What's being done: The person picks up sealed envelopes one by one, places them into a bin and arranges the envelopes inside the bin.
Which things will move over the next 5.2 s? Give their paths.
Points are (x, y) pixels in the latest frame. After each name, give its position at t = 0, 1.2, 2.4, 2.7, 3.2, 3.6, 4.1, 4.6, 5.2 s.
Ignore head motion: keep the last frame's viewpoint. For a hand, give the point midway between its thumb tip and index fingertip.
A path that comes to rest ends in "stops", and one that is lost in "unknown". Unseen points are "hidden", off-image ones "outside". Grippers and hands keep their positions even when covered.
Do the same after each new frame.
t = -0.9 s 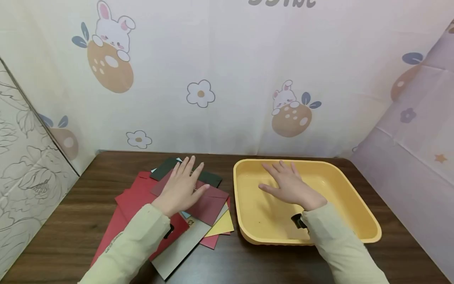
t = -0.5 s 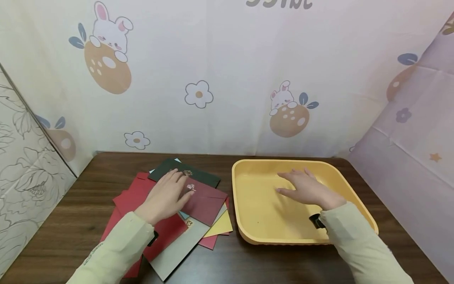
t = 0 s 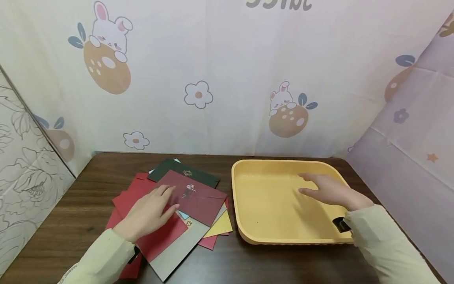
left hand: (182, 199) (158, 213) (160, 206) (162, 203) (175, 194) (184, 192) (185, 195) (183, 193) (174, 188)
right hand: (306, 184) (350, 189) (366, 200) stops

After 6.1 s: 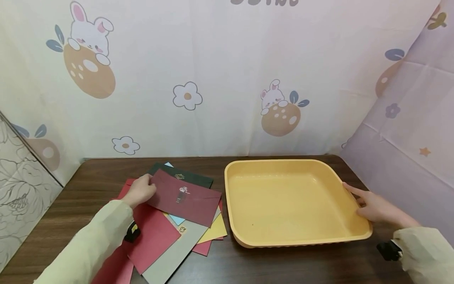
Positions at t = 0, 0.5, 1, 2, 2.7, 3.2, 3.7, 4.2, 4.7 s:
maroon envelope with silver emblem: (182, 198) (179, 193) (188, 185) (230, 194) (253, 192) (265, 196) (273, 199) (275, 203) (278, 207)
left hand: (158, 184) (149, 182) (155, 190) (199, 194) (228, 188) (244, 187) (250, 192) (249, 196) (250, 196)

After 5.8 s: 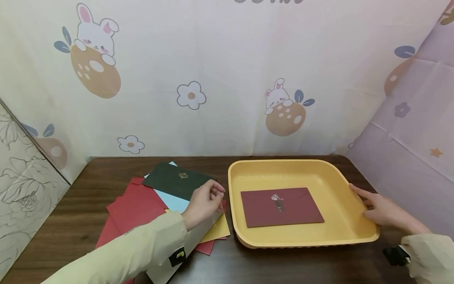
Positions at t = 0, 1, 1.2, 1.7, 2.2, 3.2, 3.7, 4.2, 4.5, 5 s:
dark green envelope with gold emblem: (179, 182) (183, 183) (183, 183) (183, 183) (183, 182) (181, 183) (177, 178) (180, 176) (189, 180) (202, 183)
left hand: (230, 194) (177, 181) (173, 178) (170, 177) (169, 177) (151, 174) (145, 171) (147, 170) (155, 171) (169, 175)

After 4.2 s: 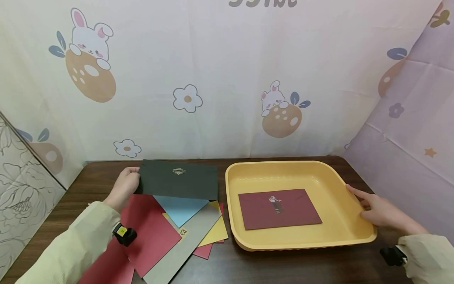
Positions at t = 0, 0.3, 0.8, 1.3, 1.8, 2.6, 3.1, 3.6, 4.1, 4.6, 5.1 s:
dark green envelope with gold emblem: (177, 180) (186, 184) (199, 186) (215, 190) (232, 194) (258, 193) (272, 196) (277, 198) (278, 201) (278, 206) (279, 206)
left hand: (144, 174) (152, 175) (166, 179) (183, 182) (201, 183) (229, 184) (246, 187) (253, 189) (251, 191) (254, 198) (255, 200)

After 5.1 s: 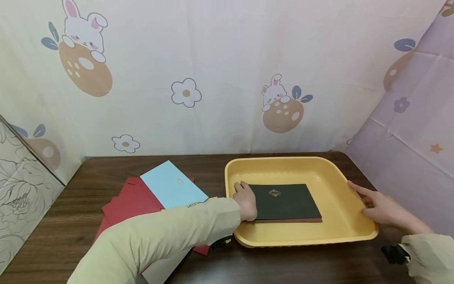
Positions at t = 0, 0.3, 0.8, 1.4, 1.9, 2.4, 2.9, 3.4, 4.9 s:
left hand: (255, 196) (257, 198) (257, 195) (229, 193) (206, 200) (186, 197) (176, 191) (170, 184) (172, 190)

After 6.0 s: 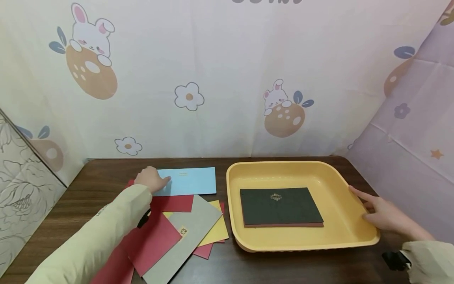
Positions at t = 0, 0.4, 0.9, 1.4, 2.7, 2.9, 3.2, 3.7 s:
light blue envelope: (182, 181) (182, 182) (182, 181) (184, 180) (184, 178) (183, 175) (187, 175) (192, 174)
left hand: (167, 181) (166, 183) (165, 183) (163, 180) (153, 174) (152, 175) unknown

